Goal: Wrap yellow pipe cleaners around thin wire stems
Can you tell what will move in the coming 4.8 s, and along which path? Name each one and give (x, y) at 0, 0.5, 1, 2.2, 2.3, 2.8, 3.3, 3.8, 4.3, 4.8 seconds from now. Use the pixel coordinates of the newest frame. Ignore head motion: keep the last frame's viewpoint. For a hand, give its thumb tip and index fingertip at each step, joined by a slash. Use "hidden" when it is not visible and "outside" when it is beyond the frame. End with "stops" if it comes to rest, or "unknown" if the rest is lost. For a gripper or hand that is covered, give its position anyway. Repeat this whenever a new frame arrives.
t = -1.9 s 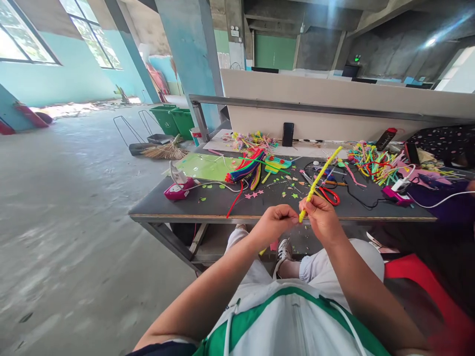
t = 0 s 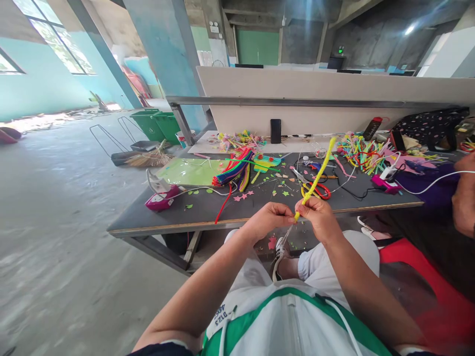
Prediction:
yellow pipe cleaner on wire stems: (311, 191) (312, 200) (313, 193) (311, 194) (311, 195) (314, 197) (310, 192) (313, 188) (304, 189) (298, 184)
left hand: (296, 221)/(293, 224) (297, 226)/(296, 233) (293, 218)/(291, 223) (298, 215)/(294, 220) (298, 215)/(294, 219) (299, 221)/(295, 225) (302, 217)/(298, 223) (304, 213)/(296, 219) (296, 212)/(295, 218) (293, 206)/(287, 214)
right hand: (297, 205)/(297, 209) (306, 212)/(302, 219) (298, 204)/(301, 212) (300, 203)/(301, 208) (301, 204)/(301, 207) (307, 206)/(305, 210) (306, 203)/(301, 206) (302, 201)/(303, 207) (299, 198)/(297, 205) (293, 195)/(292, 198)

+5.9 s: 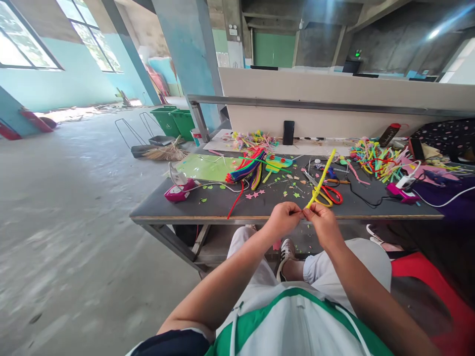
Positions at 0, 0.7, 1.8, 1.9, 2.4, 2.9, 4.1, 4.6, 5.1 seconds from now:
yellow pipe cleaner on wire stems: (316, 192) (321, 197) (323, 195) (319, 196) (317, 196) (293, 174) (316, 193) (311, 196) (312, 190)
left hand: (304, 213)/(300, 219) (314, 223)/(309, 228) (312, 217)/(305, 220) (310, 215)/(303, 220) (304, 221)/(302, 224) (297, 186)/(289, 192) (306, 214)/(301, 220) (301, 219)/(296, 224) (297, 219)/(299, 223)
right hand: (304, 209)/(306, 215) (313, 217)/(311, 219) (306, 209)/(309, 212) (306, 208)/(309, 211) (307, 208)/(306, 210) (306, 189)/(300, 193) (304, 204)/(306, 211) (301, 209)/(302, 214) (302, 208)/(309, 216)

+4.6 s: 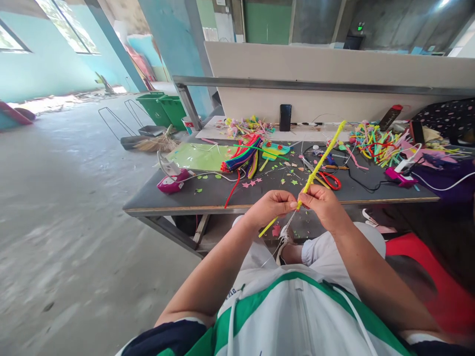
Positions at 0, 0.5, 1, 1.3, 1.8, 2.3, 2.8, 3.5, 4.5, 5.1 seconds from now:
yellow pipe cleaner on wire stems: (310, 182) (311, 175) (310, 185) (307, 190) (306, 185) (305, 185) (305, 178) (296, 186) (296, 185) (300, 183)
left hand: (299, 205)/(294, 211) (295, 206)/(297, 210) (298, 211)/(295, 213) (302, 218)/(298, 220) (299, 212)/(296, 215) (300, 214)/(297, 217) (292, 209)/(294, 213) (296, 212)/(292, 217) (292, 210)/(293, 216) (296, 209)/(292, 214)
right hand: (299, 195)/(300, 200) (300, 194)/(307, 202) (299, 199)/(301, 204) (300, 205)/(300, 210) (295, 199)/(298, 203) (301, 198)/(299, 204) (296, 192)/(300, 199) (295, 193)/(294, 203) (294, 197)/(292, 201) (291, 195)/(295, 200)

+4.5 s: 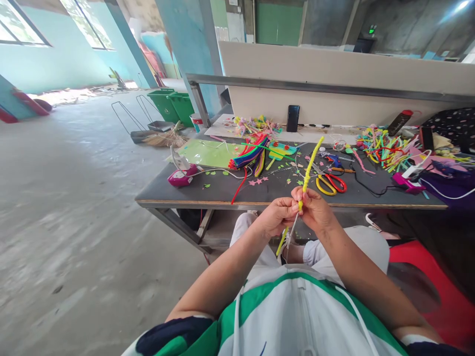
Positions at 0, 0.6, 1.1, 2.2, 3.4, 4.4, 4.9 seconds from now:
yellow pipe cleaner on wire stems: (305, 185) (308, 183) (310, 187) (309, 184) (315, 189) (319, 178) (318, 182)
right hand: (302, 196)/(300, 200) (298, 194)/(302, 200) (307, 195)/(304, 204) (295, 203)/(295, 207) (303, 202)/(304, 209) (301, 194)/(305, 197) (308, 195)/(307, 200)

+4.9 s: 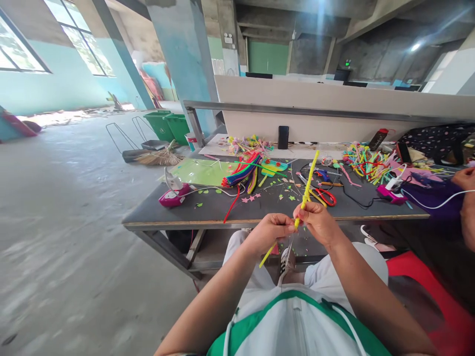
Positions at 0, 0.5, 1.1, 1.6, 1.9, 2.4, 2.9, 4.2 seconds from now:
yellow pipe cleaner on wire stems: (305, 199) (300, 191) (303, 196) (291, 188) (295, 181) (292, 187) (290, 193) (289, 188)
left hand: (297, 229)/(293, 232) (289, 221)/(287, 225) (291, 225)/(292, 229) (285, 214)/(282, 219) (283, 210)/(284, 218) (287, 215)/(284, 221) (285, 220)/(283, 225) (291, 221)/(284, 228)
right hand: (296, 212)/(296, 217) (290, 205)/(292, 209) (295, 207)/(295, 214) (288, 197)/(287, 200) (285, 194)/(290, 201) (288, 196)/(288, 201) (287, 199)/(288, 206) (284, 200)/(288, 210)

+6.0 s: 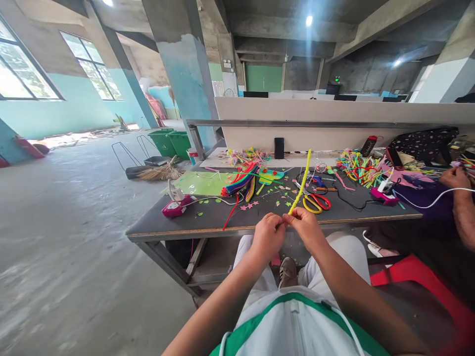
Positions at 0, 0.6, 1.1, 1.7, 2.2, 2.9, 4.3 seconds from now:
yellow pipe cleaner on wire stems: (300, 193) (286, 197) (288, 196) (292, 197) (288, 196) (286, 192) (276, 199)
right hand: (283, 215)/(288, 221) (278, 220)/(279, 223) (284, 209)/(280, 213) (297, 196)/(291, 203) (292, 199)/(287, 204) (275, 213)/(277, 217) (275, 217)/(275, 222)

